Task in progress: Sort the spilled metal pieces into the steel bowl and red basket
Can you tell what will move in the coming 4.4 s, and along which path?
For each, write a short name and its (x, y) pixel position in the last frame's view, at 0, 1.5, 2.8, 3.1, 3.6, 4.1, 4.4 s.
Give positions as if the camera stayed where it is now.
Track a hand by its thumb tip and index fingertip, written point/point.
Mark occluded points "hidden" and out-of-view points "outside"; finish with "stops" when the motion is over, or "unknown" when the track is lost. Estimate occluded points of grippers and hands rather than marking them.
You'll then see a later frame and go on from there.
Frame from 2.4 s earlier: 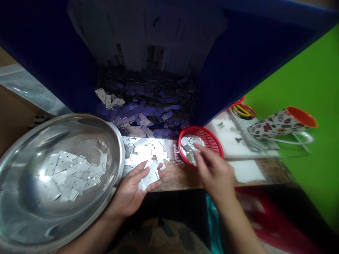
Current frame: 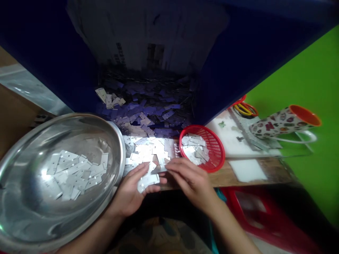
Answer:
small metal plate: (160, 169) (157, 168) (192, 151) hidden hidden hidden hidden
left hand: (151, 164)/(157, 163) (158, 179)/(157, 162) (151, 172)/(157, 162) (151, 174)/(159, 161) (157, 176)/(162, 169) (156, 171)/(158, 160) (156, 169)/(158, 166)
right hand: (175, 171)/(165, 167) (164, 171)/(164, 172) (204, 160)/(202, 157) (186, 162)/(182, 155) (166, 160)/(168, 166) (165, 166)/(168, 175) (164, 169)/(166, 175)

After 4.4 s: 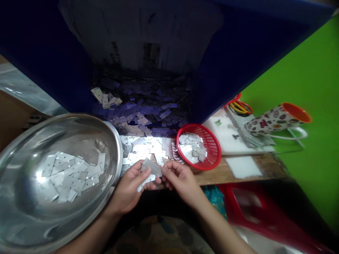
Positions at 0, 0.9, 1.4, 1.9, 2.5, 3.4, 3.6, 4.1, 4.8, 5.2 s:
small metal plate: hidden hidden hidden (156, 172) (156, 170) (147, 182) (159, 171) (174, 165) hidden hidden
small metal plate: hidden hidden hidden hidden hidden hidden (146, 179) (146, 177) (154, 170) (157, 173)
left hand: (153, 168)/(155, 165) (153, 170)/(156, 166) (155, 171)/(156, 168) (152, 169)/(156, 166) (153, 168)/(158, 165) (144, 161)/(157, 162) (145, 161)/(156, 161) (144, 163)/(154, 159) (146, 163)/(165, 170) (149, 165)/(161, 175)
right hand: (161, 168)/(163, 174) (173, 176)/(168, 170) (165, 177)/(163, 169) (182, 169)/(173, 161) (165, 167)/(162, 164) (153, 176)/(153, 175) (166, 180)/(162, 181) (184, 174)/(180, 173) (165, 167)/(163, 173) (165, 168)/(168, 179)

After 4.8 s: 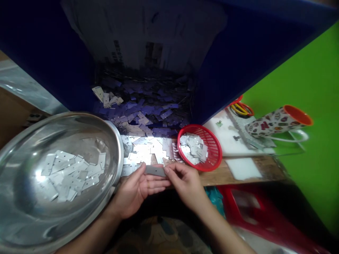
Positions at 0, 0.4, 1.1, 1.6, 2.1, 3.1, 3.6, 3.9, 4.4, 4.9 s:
small metal plate: hidden hidden hidden hidden hidden hidden (142, 155) (151, 163) (152, 166) (151, 162)
left hand: (147, 163)/(165, 170) (150, 166)/(162, 176) (150, 164)/(154, 175) (150, 164)/(155, 173) (151, 164)/(156, 174) (164, 217)/(169, 220) (158, 184)/(162, 187) (146, 163)/(149, 158) (148, 165)/(148, 151) (151, 170)/(153, 164)
right hand: (166, 168)/(163, 173) (167, 169)/(169, 179) (163, 176)/(164, 186) (163, 175)/(167, 190) (161, 178)/(163, 192) (144, 163)/(142, 157) (149, 158)/(150, 158) (158, 168)/(158, 166) (159, 172)/(159, 169) (161, 168)/(158, 170)

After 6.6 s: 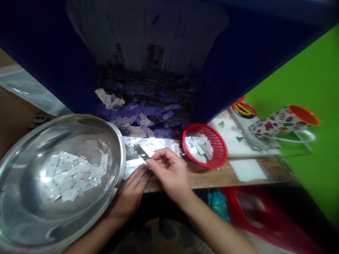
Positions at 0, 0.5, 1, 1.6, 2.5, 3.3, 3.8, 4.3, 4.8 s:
small metal plate: (142, 152) (75, 181) stops
handful of metal plates: hidden hidden hidden hidden (128, 145) (160, 149) (151, 160) (151, 163) (152, 166)
small metal plate: hidden hidden hidden hidden hidden hidden (159, 164) (162, 166) (171, 161)
left hand: (142, 184)/(152, 173) (140, 184)/(150, 177) (127, 201)/(138, 189) (132, 190)/(135, 172) (136, 181)/(138, 179) (153, 165)/(156, 161) (152, 151)/(155, 143) (153, 155)/(153, 145) (154, 161)/(154, 148)
right hand: (146, 163)/(151, 162) (142, 150)/(139, 146) (130, 131)/(136, 130) (126, 150)/(130, 142) (122, 152)/(127, 155) (160, 152)/(160, 156) (172, 160)/(164, 159) (172, 172)/(168, 166) (179, 165)/(173, 172)

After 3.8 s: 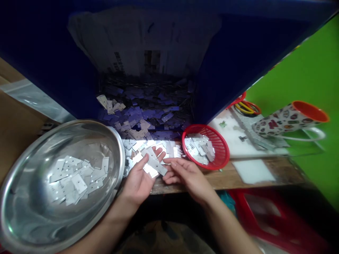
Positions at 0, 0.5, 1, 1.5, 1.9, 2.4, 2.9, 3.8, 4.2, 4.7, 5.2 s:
handful of metal plates: (150, 162) (150, 165) (151, 168) (152, 169) (152, 170) (153, 171) (153, 182) (150, 178) stops
small metal plate: (158, 167) (160, 168) (169, 162) (168, 162) (168, 162) (189, 157) hidden hidden hidden hidden hidden
small metal plate: hidden hidden hidden hidden hidden hidden (163, 175) (176, 167) hidden hidden hidden
small metal plate: hidden hidden hidden hidden hidden hidden hidden (162, 169) (166, 173) (173, 173) hidden
left hand: (151, 153)/(154, 146) (152, 158)/(152, 148) (153, 163)/(153, 151) (152, 164)/(151, 150) (151, 165)/(148, 150) (149, 159)/(160, 157) (155, 165)/(168, 168) (150, 162)/(160, 161) (152, 163)/(165, 164) (152, 163)/(163, 161) (152, 162)/(162, 158)
right hand: (170, 162)/(163, 162) (170, 174)/(166, 168) (177, 167)/(172, 173) (175, 169)/(170, 172) (172, 173)/(168, 172) (195, 161)/(188, 153) (165, 162)/(165, 166) (180, 176)/(183, 176) (172, 171)/(172, 161) (182, 187)/(172, 182) (180, 181)/(180, 169)

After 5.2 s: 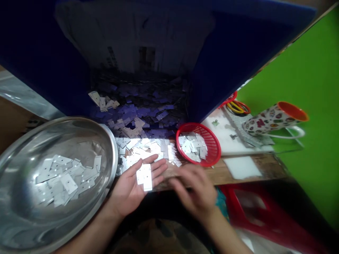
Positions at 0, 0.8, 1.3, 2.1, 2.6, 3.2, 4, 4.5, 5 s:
small metal plate: hidden (140, 174) (141, 172) (161, 167) hidden hidden hidden hidden hidden
small metal plate: hidden hidden hidden hidden hidden (142, 185) (157, 172) (162, 166) (165, 165)
small metal plate: hidden hidden hidden hidden hidden (133, 186) (140, 184) (148, 171) (149, 164)
left hand: (146, 160)/(156, 155) (146, 160)/(157, 155) (137, 154)/(155, 153) (140, 167)/(159, 163) (129, 197)/(130, 184) (136, 193)/(131, 187) (136, 197)/(142, 188) (145, 176)/(140, 178) (148, 168)/(142, 168)
right hand: (174, 177)/(174, 166) (177, 162)/(176, 173) (178, 169)/(177, 159) (173, 167)/(168, 179) (154, 182)/(154, 180) (146, 183)/(148, 177) (165, 180)/(159, 183) (166, 176)/(166, 172) (171, 169)/(173, 166)

